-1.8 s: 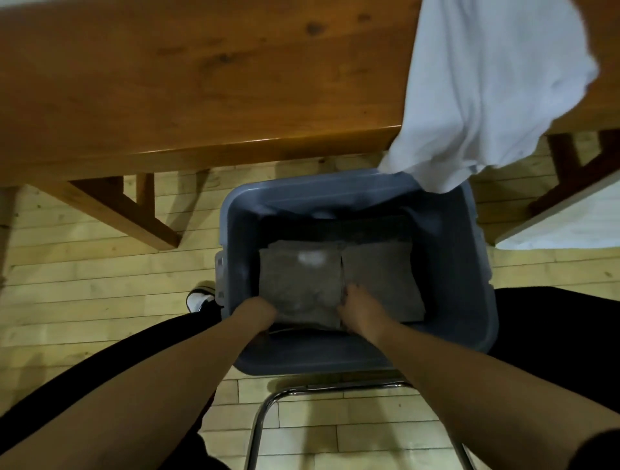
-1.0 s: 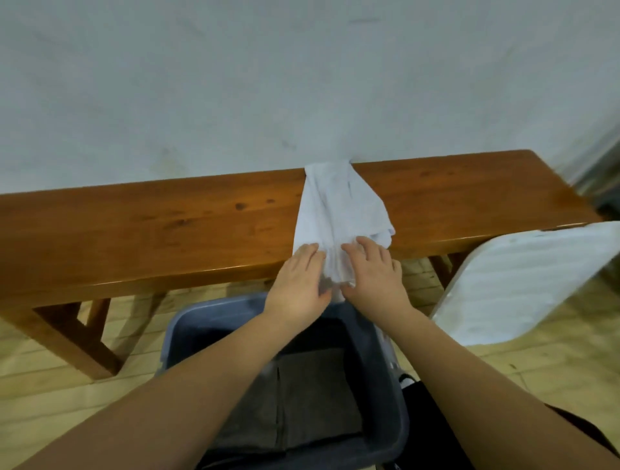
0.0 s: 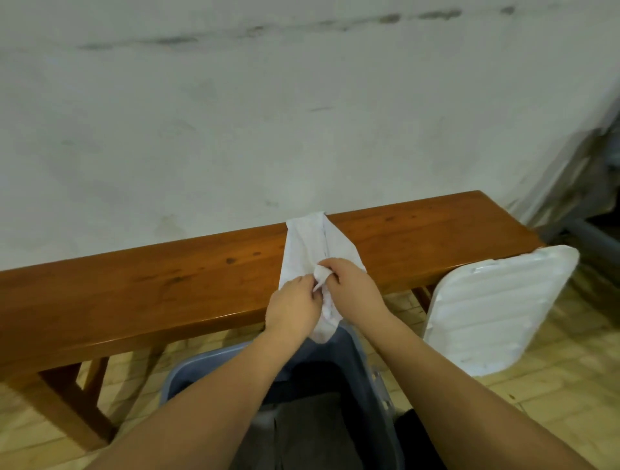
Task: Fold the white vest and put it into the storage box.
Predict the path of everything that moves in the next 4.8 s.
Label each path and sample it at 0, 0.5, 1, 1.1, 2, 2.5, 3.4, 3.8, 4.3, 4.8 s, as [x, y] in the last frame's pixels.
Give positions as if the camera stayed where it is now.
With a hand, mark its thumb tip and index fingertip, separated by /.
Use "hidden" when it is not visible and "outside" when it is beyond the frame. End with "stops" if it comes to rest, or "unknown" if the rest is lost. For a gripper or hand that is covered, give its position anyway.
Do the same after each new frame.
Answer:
white vest: [320, 266] [301, 281] [174, 337] [159, 343] [182, 405] [227, 323] [210, 266] [171, 338] [190, 360] [173, 358]
left hand: [319, 285]/[316, 285] [222, 193]/[241, 192] outside/[46, 169] outside outside/[61, 69] [189, 248]/[165, 231] [42, 214]/[79, 230] outside outside outside
right hand: [321, 273]/[319, 262] [316, 219]/[309, 219] [324, 202]/[317, 215] [322, 219]/[315, 228] outside outside outside [265, 29]/[240, 45] [267, 134]/[251, 170] [254, 136]/[239, 120]

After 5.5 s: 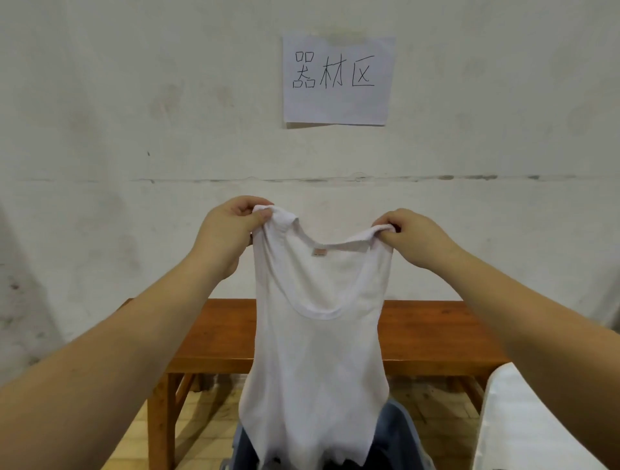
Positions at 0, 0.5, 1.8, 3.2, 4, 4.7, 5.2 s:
white vest: [318, 344] [317, 342] [263, 346] [300, 378] [322, 384] [323, 364] [309, 366]
left hand: [269, 210]/[274, 206] [299, 204]/[310, 202] [258, 210]/[263, 206] [260, 226]/[262, 223] [317, 362]/[321, 368] [270, 310]/[263, 307] [202, 286]/[206, 287]
right hand: [382, 228]/[371, 230] [327, 194]/[343, 210] [300, 370]/[303, 366] [348, 329]/[335, 320] [341, 288]/[337, 283] [372, 295]/[373, 291] [421, 302]/[418, 303]

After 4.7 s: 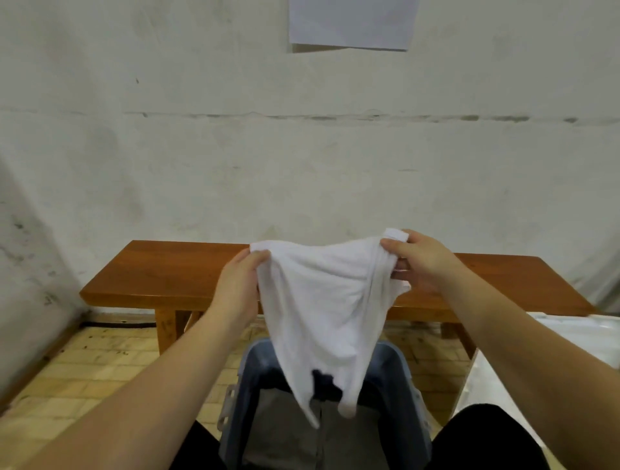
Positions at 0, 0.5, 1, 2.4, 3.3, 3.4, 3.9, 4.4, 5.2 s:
white vest: [325, 305] [310, 307] [313, 310] [321, 315] [324, 286] [319, 289] [339, 270] [325, 270] [329, 259]
left hand: [271, 250]/[264, 248] [199, 223]/[204, 225] [196, 238]/[201, 236] [216, 133]/[238, 140] [334, 175]/[328, 185] [312, 175]/[312, 194] [273, 236]/[269, 243] [271, 199]/[270, 202] [295, 196]/[298, 197]
right hand: [379, 239]/[380, 236] [429, 249]/[425, 251] [431, 245]/[432, 247] [430, 151]/[416, 160] [322, 190]/[331, 185] [327, 187]/[340, 188] [376, 189]/[390, 194] [392, 213]/[402, 223] [368, 198]/[366, 198]

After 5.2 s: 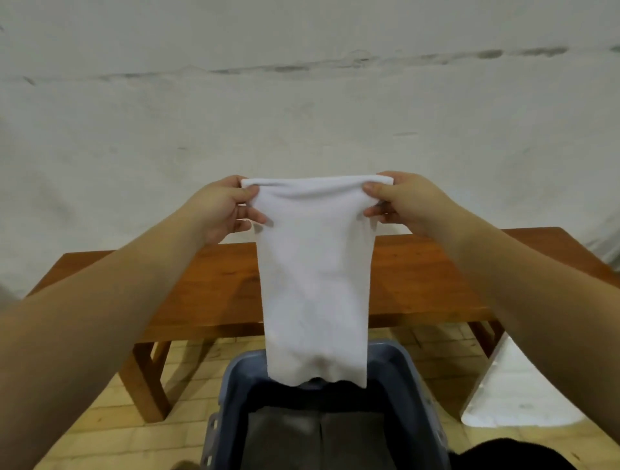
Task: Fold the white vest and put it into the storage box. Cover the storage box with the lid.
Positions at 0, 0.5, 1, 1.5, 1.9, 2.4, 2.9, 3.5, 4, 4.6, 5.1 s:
white vest: [316, 276] [313, 263] [312, 291] [313, 294] [313, 312] [356, 387] [372, 431] [356, 459] [364, 468] stops
white plastic box lid: [523, 388] [523, 388] [523, 388] [523, 388] [523, 388] [523, 388] [523, 388] [523, 388] [523, 388] [562, 363] [567, 368]
left hand: [259, 190]/[263, 190] [273, 193]/[276, 191] [260, 322]/[270, 317] [278, 313]/[276, 330] [277, 344]/[276, 334] [319, 412]/[328, 413] [339, 427]/[344, 425] outside [350, 442]/[351, 453] [513, 340]/[508, 336] [531, 361]/[521, 337]
right hand: [364, 185]/[361, 185] [351, 191]/[346, 189] [353, 320]/[349, 315] [350, 306]/[357, 322] [351, 332]/[355, 332] [400, 406]/[394, 402] [408, 424]/[411, 425] outside [391, 433]/[393, 439] [570, 332]/[568, 303] [540, 337]/[553, 331]

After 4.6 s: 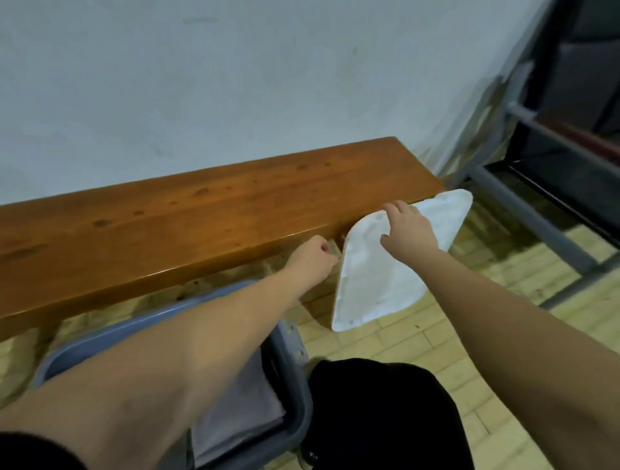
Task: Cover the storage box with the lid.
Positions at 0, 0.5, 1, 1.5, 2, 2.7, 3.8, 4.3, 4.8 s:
white plastic box lid: [392, 262] [398, 263] [404, 251] [125, 346] [43, 427] [147, 396] [190, 396] stops
left hand: [335, 253]/[332, 250] [356, 268]/[352, 247] [305, 217]/[306, 185] outside outside outside [43, 456]/outside [55, 452]/outside [41, 450]/[33, 466]
right hand: [385, 233]/[385, 207] [366, 244]/[377, 235] [327, 191]/[340, 181] [10, 273]/[99, 202] [230, 341]/[230, 371] [250, 344]/[256, 324] [270, 347]/[300, 328] [269, 349]/[293, 350] [268, 338]/[291, 333]

